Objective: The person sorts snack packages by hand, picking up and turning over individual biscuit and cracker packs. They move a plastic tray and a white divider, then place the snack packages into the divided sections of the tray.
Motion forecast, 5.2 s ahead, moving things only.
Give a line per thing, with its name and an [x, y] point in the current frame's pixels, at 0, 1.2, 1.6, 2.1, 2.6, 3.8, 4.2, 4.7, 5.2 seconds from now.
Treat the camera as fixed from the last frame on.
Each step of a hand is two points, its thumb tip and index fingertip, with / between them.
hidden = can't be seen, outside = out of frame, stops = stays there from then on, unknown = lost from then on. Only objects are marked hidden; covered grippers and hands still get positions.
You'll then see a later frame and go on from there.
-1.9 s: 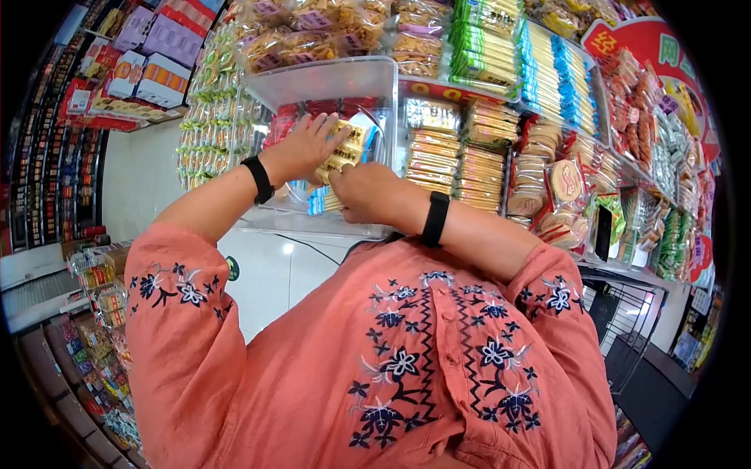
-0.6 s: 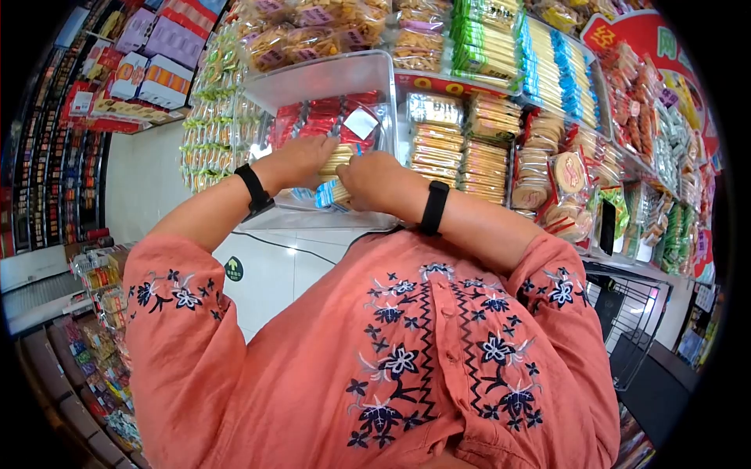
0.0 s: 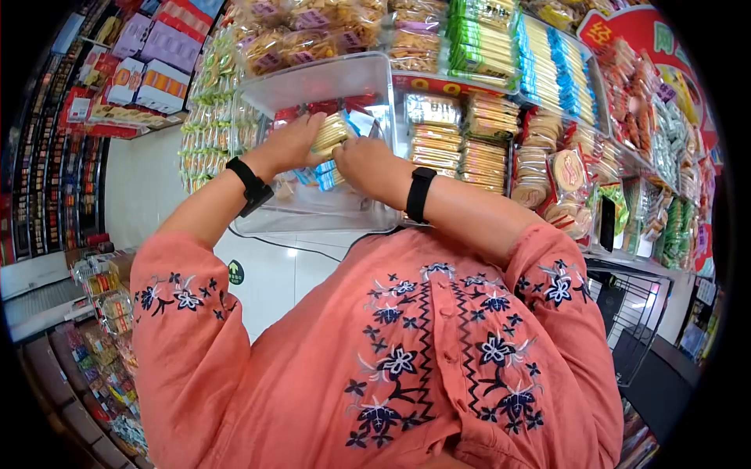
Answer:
stack of blue-edged cracker packs: [330, 138] [362, 123] [362, 112] [355, 118] [398, 96] stops
silver-edged cracker pack: [432, 110] [432, 110] [432, 110] [432, 110] [432, 110] [424, 124] [447, 134] [467, 137] [457, 144]
left hand: [327, 157]/[324, 115] [338, 168]/[352, 110] [325, 157]/[325, 96] [336, 157]/[321, 99] [332, 133]/[316, 89] [452, 202]/[440, 179] [330, 155]/[316, 138] [430, 120]/[426, 111] [421, 125]/[417, 124]
right hand: [353, 168]/[348, 158] [360, 161]/[361, 152] [362, 158]/[369, 154] [394, 166]/[397, 156] [456, 149]/[452, 138] [435, 145]/[444, 119] [473, 140]/[456, 148] [500, 125]/[464, 140] [490, 126]/[452, 142]

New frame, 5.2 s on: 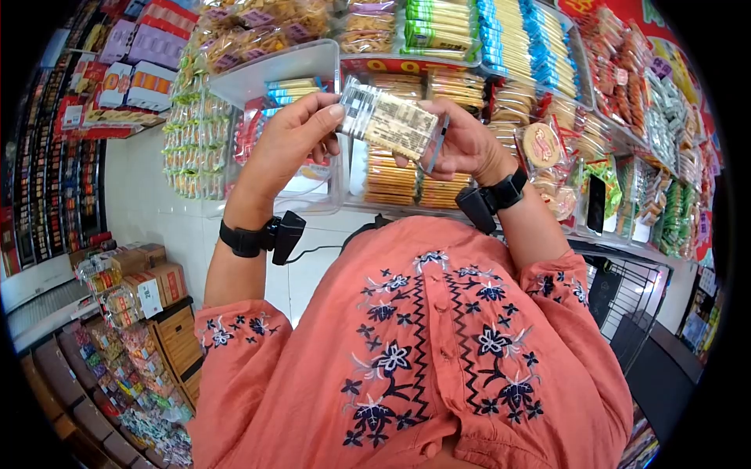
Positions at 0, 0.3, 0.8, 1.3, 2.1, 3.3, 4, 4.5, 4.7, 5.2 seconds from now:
silver-edged cracker pack: [391, 122] [383, 123] [356, 121] [356, 116] [353, 113] [352, 114] [344, 117] [337, 114] stops
left hand: [339, 108]/[345, 107] [328, 113]/[337, 111] [294, 106]/[318, 92] [304, 119]/[310, 88] [301, 121]/[308, 90] [300, 123]/[306, 87] [293, 120]/[303, 85] [296, 128]/[290, 85] [301, 135]/[299, 97] [309, 142]/[311, 113]
right hand: [426, 100]/[385, 121] [423, 100]/[382, 128] [388, 145]/[380, 108] [387, 146]/[380, 88] [386, 140]/[383, 82] [382, 141]/[381, 80] [376, 147]/[374, 88] [379, 120]/[377, 67] [377, 110]/[377, 59] [371, 100]/[372, 59]

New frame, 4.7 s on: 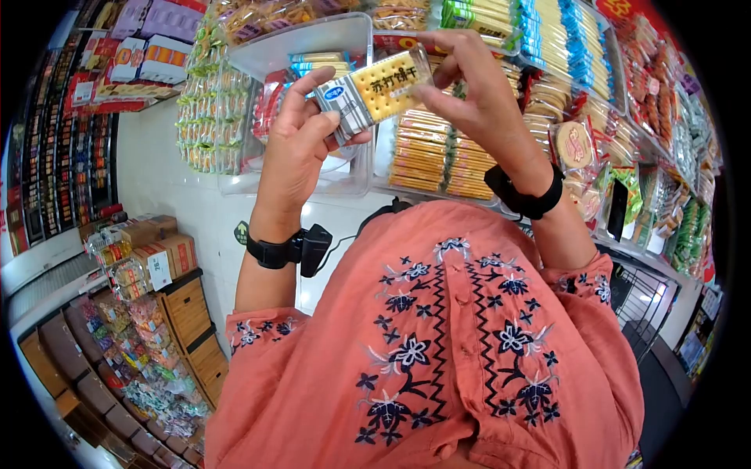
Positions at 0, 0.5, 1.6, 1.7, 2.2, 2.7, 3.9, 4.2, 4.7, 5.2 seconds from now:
silver-edged cracker pack: [373, 91] [372, 97] [429, 109] [432, 112] [427, 116] [435, 134] stops
blue-edged cracker pack: hidden hidden [330, 122] [330, 122] [338, 118] [321, 104] [429, 144] [436, 137] [444, 119] [440, 114]
left hand: [333, 113]/[331, 71] [341, 121]/[342, 90] [303, 109]/[303, 96] [311, 118]/[313, 102] [319, 117]/[323, 110] [299, 109]/[296, 107] [406, 121]/[403, 117] [407, 110]/[404, 108] [374, 106]/[382, 93] [374, 96]/[378, 82]
right hand: [418, 92]/[421, 37] [412, 80]/[416, 36] [450, 81]/[441, 68] [449, 86]/[441, 73] [446, 95]/[446, 77] [438, 93]/[437, 74] [479, 127]/[453, 116] [489, 120]/[459, 104] [496, 100]/[468, 87] [494, 106]/[469, 85]

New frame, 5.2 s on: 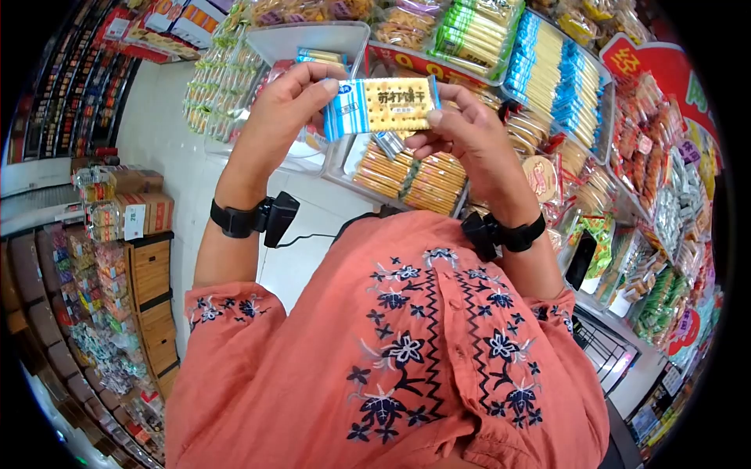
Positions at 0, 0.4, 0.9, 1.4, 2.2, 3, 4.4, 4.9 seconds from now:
blue-edged cracker pack: [383, 107] [396, 108] [396, 112] [385, 108] [308, 109] [318, 107] hidden hidden
left hand: [332, 84]/[343, 76] [343, 111]/[350, 104] [347, 120]/[350, 113] [340, 114]/[343, 103] [294, 109]/[297, 101] [307, 105]/[308, 90] [437, 172]/[432, 160] [466, 182]/[456, 172]
right hand: [435, 108]/[425, 93] [449, 85]/[433, 82] [447, 85]/[430, 82] [433, 91]/[421, 84] [436, 107]/[426, 101] [463, 130]/[455, 129] [563, 117]/[566, 105] [565, 120]/[563, 118]

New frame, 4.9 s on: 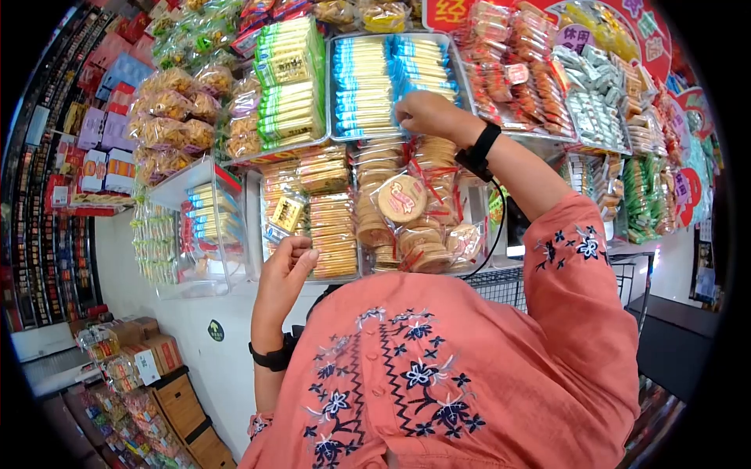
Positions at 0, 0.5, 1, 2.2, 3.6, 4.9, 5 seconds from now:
blue-edged cracker pack: [368, 131] [369, 131] [364, 119] [347, 170] [348, 174] [364, 120] [362, 122]
left hand: [314, 252]/[310, 246] [318, 247]/[317, 241] [308, 239]/[308, 234] [296, 188]/[309, 174] [303, 198]/[313, 185] [315, 202]/[320, 195] [317, 200]/[320, 192]
right hand: [406, 122]/[405, 120] [407, 122]/[407, 123] [387, 102]/[389, 96] [387, 127]/[389, 136] [382, 121]/[381, 132] [379, 118]/[377, 107] [380, 118]/[377, 106]

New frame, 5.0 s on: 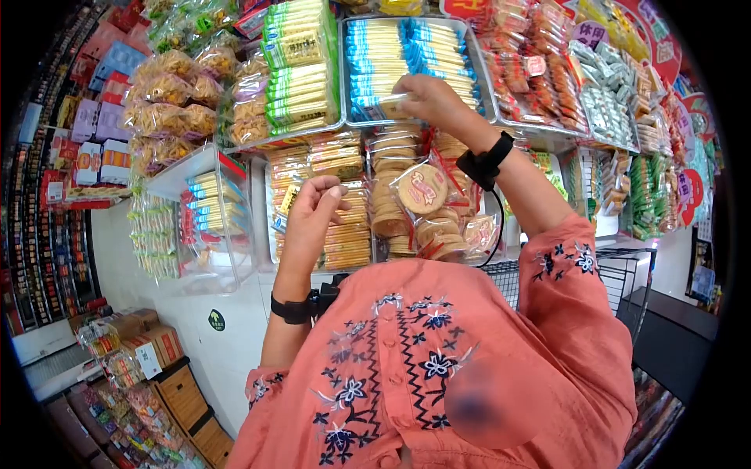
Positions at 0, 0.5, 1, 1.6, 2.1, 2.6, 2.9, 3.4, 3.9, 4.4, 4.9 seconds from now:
blue-edged cracker pack: [383, 108] [385, 107] [393, 111] [391, 109] [391, 107] [395, 109] [399, 110] [406, 112] hidden hidden hidden
left hand: [336, 191]/[338, 182] [369, 120]/[357, 92] [363, 120]/[359, 94] [364, 112]/[359, 93] [368, 114]/[360, 91] [376, 118]/[370, 90] [385, 112]/[387, 85] [398, 103]/[397, 87] [398, 103]/[394, 87] [398, 111]/[393, 87] [398, 111]/[394, 86]
right hand: [400, 104]/[397, 91] [414, 107]/[413, 84] [427, 106]/[418, 83] [419, 97]/[417, 88] [418, 104]/[411, 90] [424, 103]/[417, 98] [419, 99]/[418, 96] [426, 102]/[422, 97] [420, 104]/[418, 101] [422, 98]/[420, 91] [417, 89]/[415, 85]

